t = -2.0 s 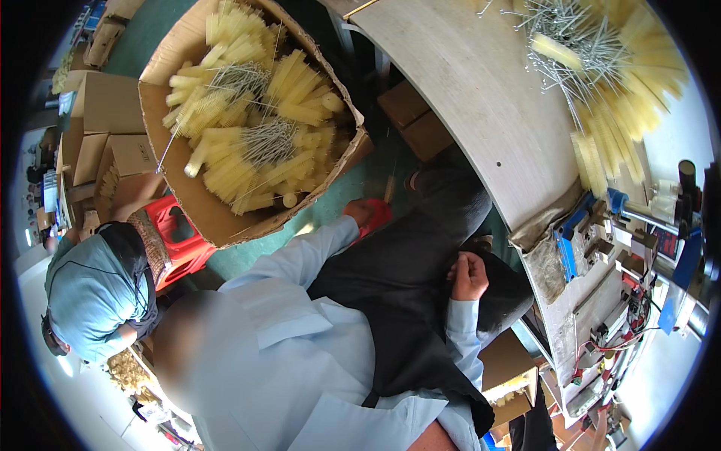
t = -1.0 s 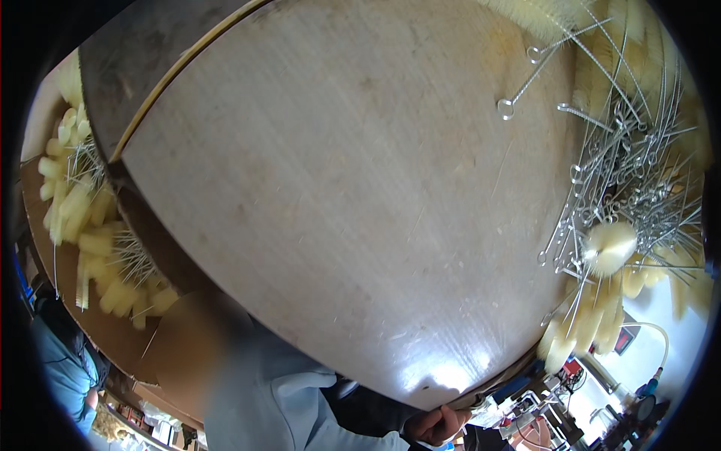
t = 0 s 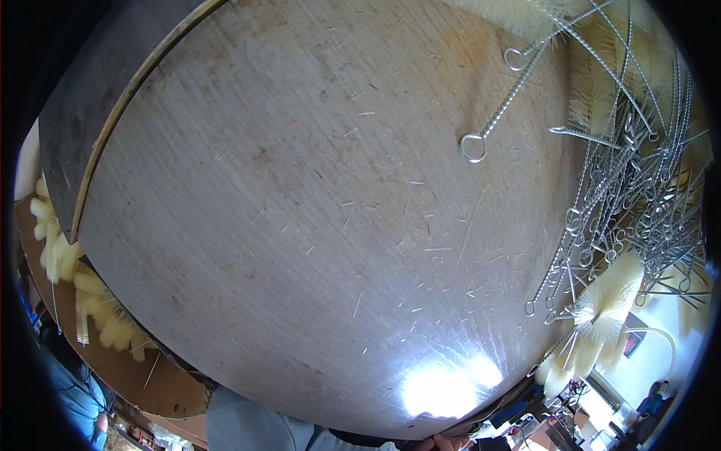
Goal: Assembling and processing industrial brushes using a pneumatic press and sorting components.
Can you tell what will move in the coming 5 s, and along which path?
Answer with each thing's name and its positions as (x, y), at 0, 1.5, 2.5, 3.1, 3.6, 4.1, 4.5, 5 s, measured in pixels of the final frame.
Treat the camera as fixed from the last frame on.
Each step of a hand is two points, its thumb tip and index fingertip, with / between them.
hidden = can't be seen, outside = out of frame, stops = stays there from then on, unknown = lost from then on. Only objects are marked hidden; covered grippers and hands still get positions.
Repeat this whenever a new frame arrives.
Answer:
worn cardboard box of brushes: (96, 327) (100, 234) (117, 223) stops
handful of yellow bottle brushes: hidden (361, 447) (350, 413) (344, 402) (342, 400) (341, 392) (339, 386) (338, 387)
large bundle of yellow bottle brushes: hidden (61, 244) (64, 204) (66, 204) (67, 205) (77, 215) (75, 209) (39, 236)
left hand: (311, 195)/(307, 190) (59, 273)/(51, 261) (88, 190)/(76, 163) (92, 199)/(82, 168) (100, 218)/(102, 173) (127, 206)/(106, 174) (118, 196)/(108, 174) (71, 212)/(54, 189)
right hand: (442, 419)/(444, 415) (332, 443)/(312, 426) (317, 411)/(302, 404) (314, 407)/(298, 401) (313, 406)/(297, 400) unknown

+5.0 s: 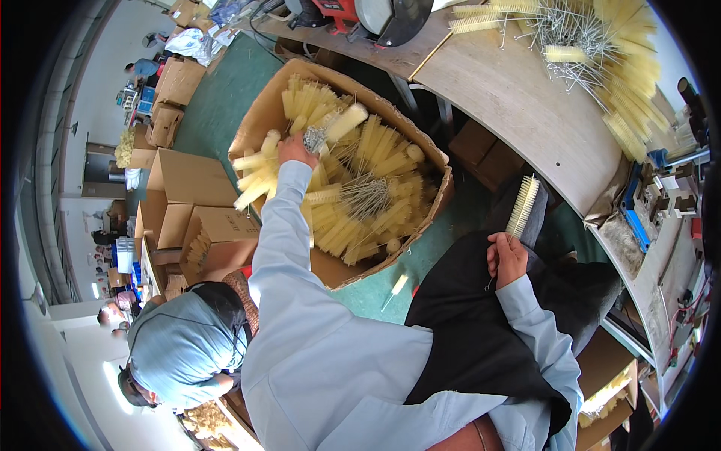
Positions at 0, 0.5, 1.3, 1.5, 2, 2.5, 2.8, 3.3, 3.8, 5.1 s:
handful of yellow bottle brushes: (519, 212) (527, 217) (546, 238) (547, 239) (548, 233) (583, 241) (582, 247) (583, 250) (582, 250) (608, 262)
large bundle of yellow bottle brushes: (273, 163) (213, 137) outside outside (495, 1) stops
yellow bottle brush: hidden hidden (569, 130) (569, 130) (569, 130) (575, 162) (576, 182) (617, 163) (600, 173) hidden
yellow bottle brush: hidden hidden hidden hidden hidden (470, 60) (470, 60) (470, 60) (470, 60) (419, 118)
left hand: (314, 153)/(303, 135) (271, 114)/(258, 88) (527, 39)/(559, 44) (513, 44)/(554, 46) (503, 68)/(546, 70) (547, 118)/(561, 117) (571, 142)/(580, 141) (588, 111)/(600, 110) (571, 116)/(580, 112) (470, 110)/(479, 94)
right hand: (503, 234)/(492, 240) (509, 237)/(497, 243) (539, 249)/(519, 252) (542, 252)/(519, 254) (542, 258)/(526, 241) (569, 262)/(553, 256) (568, 268)/(552, 263) (567, 271)/(551, 267) (567, 272)/(552, 269) (583, 264)/(576, 261)

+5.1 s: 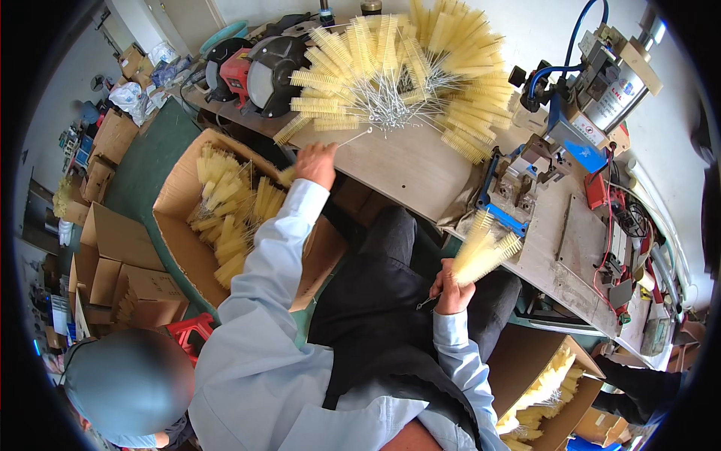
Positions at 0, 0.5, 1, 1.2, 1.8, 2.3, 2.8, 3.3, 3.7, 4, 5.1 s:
handful of yellow bottle brushes: (478, 254) (461, 241) (449, 271) (449, 274) (463, 281) (520, 278) (519, 288) (561, 343) (608, 400) (612, 404) (615, 412)
yellow bottle brush: (293, 173) (457, 223) hidden hidden hidden hidden hidden hidden hidden hidden hidden
yellow bottle brush with long wire tip: (415, 62) (415, 62) (409, 53) (414, 49) (456, 53) (514, 176) (528, 230) (598, 276) (651, 359) (655, 364) (663, 370)
left hand: (330, 160)/(337, 147) (419, 242)/(434, 231) (411, 76)/(424, 73) (419, 75)/(426, 74) (440, 37)/(443, 40) (500, 147)/(507, 152) (513, 203)/(513, 207) (544, 249)/(545, 245) (427, 279)/(429, 276) stops
right hand: (450, 262)/(444, 263) (435, 258)/(431, 263) (432, 284)/(431, 290) (434, 286)/(431, 293) (441, 288)/(443, 292) (497, 277)/(478, 272) (491, 288)/(483, 287) (535, 329)/(534, 324) (602, 375)/(604, 374) (608, 379)/(609, 379) (616, 388)/(618, 386)

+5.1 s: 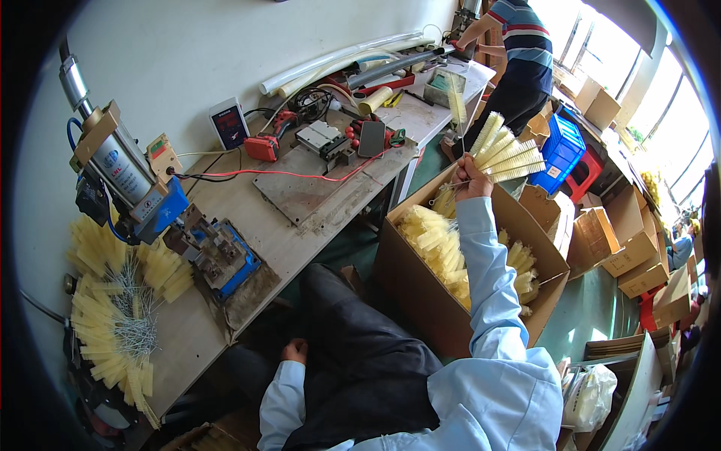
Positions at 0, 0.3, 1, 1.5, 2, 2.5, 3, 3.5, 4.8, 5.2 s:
handful of yellow bottle brushes: (498, 156) (500, 153) (502, 152) (511, 147) (515, 151) (496, 154) (464, 174) (456, 179) (278, 274) (287, 284)
yellow bottle brush with long wire tip: (456, 101) (456, 99) (459, 99) (464, 91) (473, 90) (458, 0) (458, 0) (458, 0) hidden hidden
right hand: (467, 158)/(467, 153) (468, 155)/(467, 151) (470, 154)/(469, 151) (473, 148)/(475, 145) (479, 144)/(481, 142) (461, 155)/(461, 156) (430, 181)/(429, 181) (423, 188)/(422, 189) (279, 303)/(279, 299) (278, 304)/(290, 308)

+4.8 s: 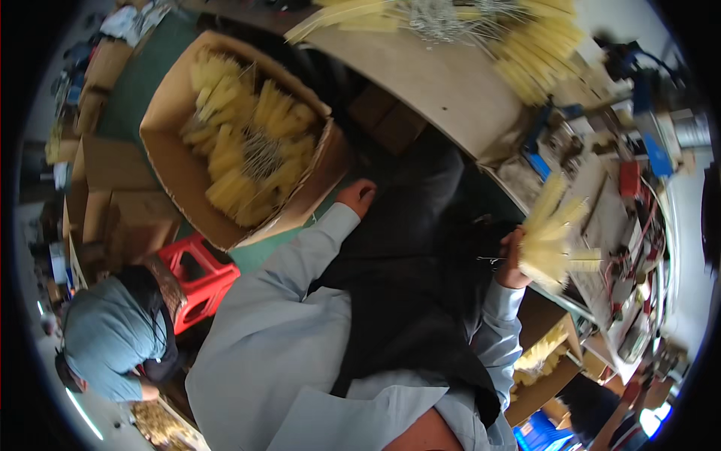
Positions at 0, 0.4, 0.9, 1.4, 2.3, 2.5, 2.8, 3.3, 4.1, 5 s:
handful of yellow bottle brushes: (548, 239) (541, 254) (534, 309) (515, 304) (524, 245) (519, 260) (506, 281) (468, 248) (457, 173) (372, 194)
yellow bottle brush: hidden (296, 259) hidden hidden (345, 140) (466, 199) (506, 255) hidden hidden hidden
left hand: (371, 197)/(372, 193) (357, 233)/(353, 232) (383, 184)/(378, 179) (375, 186)/(372, 181) (339, 205)/(344, 195) (426, 257)/(435, 246) (451, 285)/(456, 278) (450, 294)/(454, 281) (455, 205)/(461, 207) (389, 226)/(391, 225)
right hand: (516, 236)/(517, 233) (512, 232)/(502, 240) (523, 275)/(516, 282) (523, 249)/(531, 261) (496, 245)/(483, 240) (486, 258)/(477, 245) (476, 279)/(477, 264) (424, 271)/(423, 271) (571, 375)/(571, 368) (480, 248)/(466, 243)

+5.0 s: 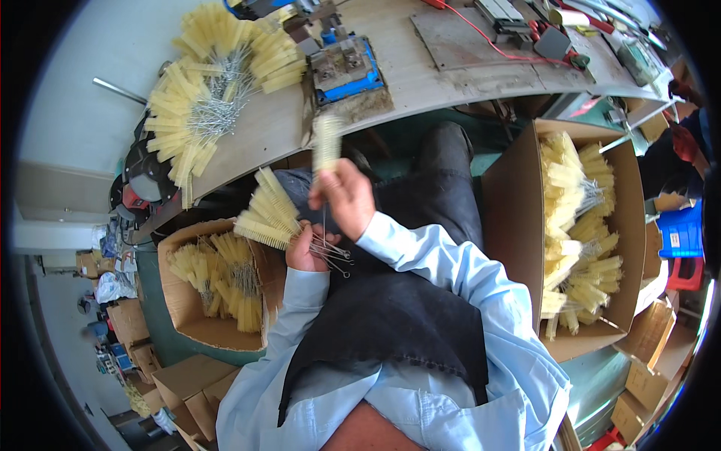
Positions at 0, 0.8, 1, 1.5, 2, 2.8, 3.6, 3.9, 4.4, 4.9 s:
handful of yellow bottle brushes: (274, 218) (237, 112) (237, 118) (240, 115) (238, 114) (238, 114) (244, 104) (271, 111) (297, 129) (242, 159)
yellow bottle brush: (327, 147) (324, 77) (319, 70) (309, 57) (319, 62) (351, 58) (394, 36) (361, 10) hidden hidden
yellow bottle brush: hidden hidden hidden hidden hidden hidden hidden hidden (322, 91) (331, 76)
left hand: (307, 223)/(308, 221) (269, 117)/(272, 115) (269, 118)/(272, 116) (271, 118)/(273, 116) (273, 119)/(275, 117) (270, 118)/(273, 117) (267, 115)/(274, 107) (299, 126)/(307, 122) (330, 143)/(340, 147) (276, 156)/(285, 156)
right hand: (327, 170)/(325, 178) (337, 86)/(332, 101) (331, 79)/(327, 93) (342, 53)/(322, 80) (309, 59)/(300, 70) (365, 62)/(352, 77) (400, 38)/(400, 52) (357, 75)/(361, 75) (314, 107)/(322, 110) (336, 75)/(326, 89)

